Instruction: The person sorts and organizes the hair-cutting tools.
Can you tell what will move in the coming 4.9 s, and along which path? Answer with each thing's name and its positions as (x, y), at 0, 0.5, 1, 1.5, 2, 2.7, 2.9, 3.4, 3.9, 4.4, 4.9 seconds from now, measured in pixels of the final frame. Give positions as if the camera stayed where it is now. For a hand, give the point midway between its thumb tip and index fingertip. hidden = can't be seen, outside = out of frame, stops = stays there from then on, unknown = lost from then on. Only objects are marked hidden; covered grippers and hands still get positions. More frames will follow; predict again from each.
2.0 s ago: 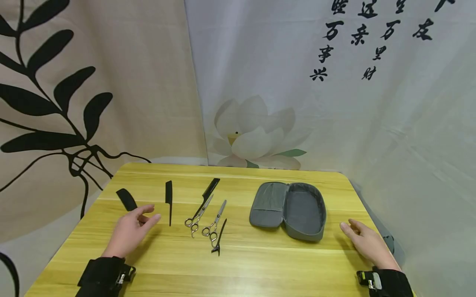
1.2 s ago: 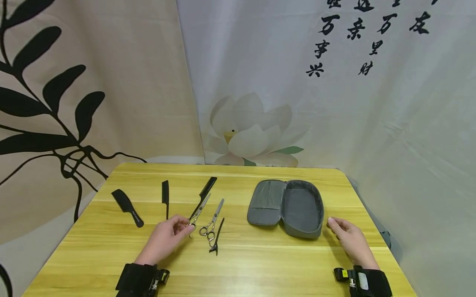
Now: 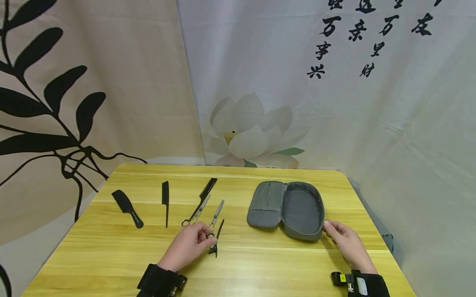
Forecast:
black hair sectioning clip: (219, 235) (218, 235) (220, 240) (215, 229) (210, 217) (204, 216) (206, 218) (215, 219) (237, 220) (246, 228) (245, 231)
left hand: (211, 238) (216, 244) (212, 247) (211, 236) (208, 224) (204, 221) (206, 221) (214, 224) (235, 226) (244, 232) (245, 236)
right hand: (322, 220) (324, 220) (321, 218) (324, 216) (327, 208) (294, 212) (291, 214) (283, 216) (266, 223) (256, 232) (250, 240)

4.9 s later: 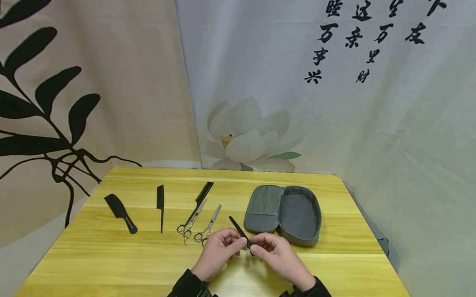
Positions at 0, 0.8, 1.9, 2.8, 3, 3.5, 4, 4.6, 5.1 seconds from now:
black hair sectioning clip: (242, 235) (242, 235) (251, 227) (263, 224) (262, 226) (253, 231) (287, 209) (287, 217) (282, 225)
open grey zip case: (283, 214) (283, 214) (283, 214) (283, 214) (281, 218) (266, 221) stops
right hand: (248, 245) (246, 249) (253, 241) (263, 234) (263, 236) (256, 242) (285, 221) (285, 226) (285, 229)

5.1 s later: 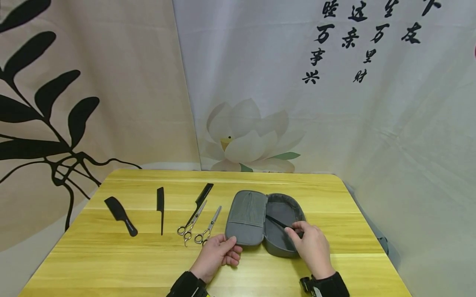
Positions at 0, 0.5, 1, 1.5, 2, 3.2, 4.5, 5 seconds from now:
left hand: (235, 240) (234, 240) (235, 240) (234, 240) (230, 235) (225, 232) (165, 225) (161, 225)

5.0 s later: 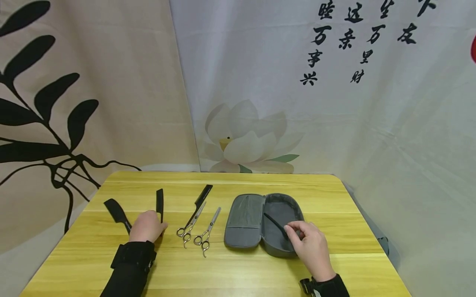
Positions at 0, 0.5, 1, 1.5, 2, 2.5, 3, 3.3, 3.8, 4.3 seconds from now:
black rat-tail comb: (161, 211) (159, 212) (162, 212) (161, 211) (162, 203) (159, 193) (165, 193) (165, 194) (181, 200) (186, 202)
left hand: (160, 226) (156, 224) (153, 230) (155, 229) (153, 224) (162, 207) (174, 209) (175, 210) (188, 216) (198, 218)

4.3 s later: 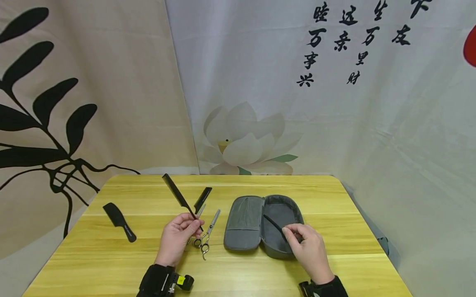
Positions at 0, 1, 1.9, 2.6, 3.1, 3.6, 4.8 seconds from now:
black rat-tail comb: (185, 205) (202, 212) (221, 227) (226, 245) (226, 245) (233, 235) (245, 244)
left hand: (197, 220) (212, 229) (228, 243) (243, 251) (245, 254) (234, 240) (233, 241)
right hand: (281, 231) (276, 233) (266, 240) (250, 256) (247, 260) (251, 255) (251, 256)

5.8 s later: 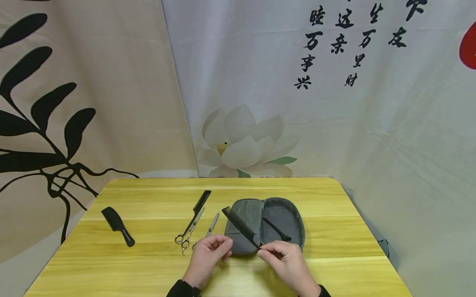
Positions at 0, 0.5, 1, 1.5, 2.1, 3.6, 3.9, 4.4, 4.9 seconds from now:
black rat-tail comb: (251, 237) (273, 215) (286, 214) (281, 217) (278, 224) (278, 233) stops
right hand: (255, 252) (275, 233) (286, 229) (284, 232) (282, 236) (277, 244) stops

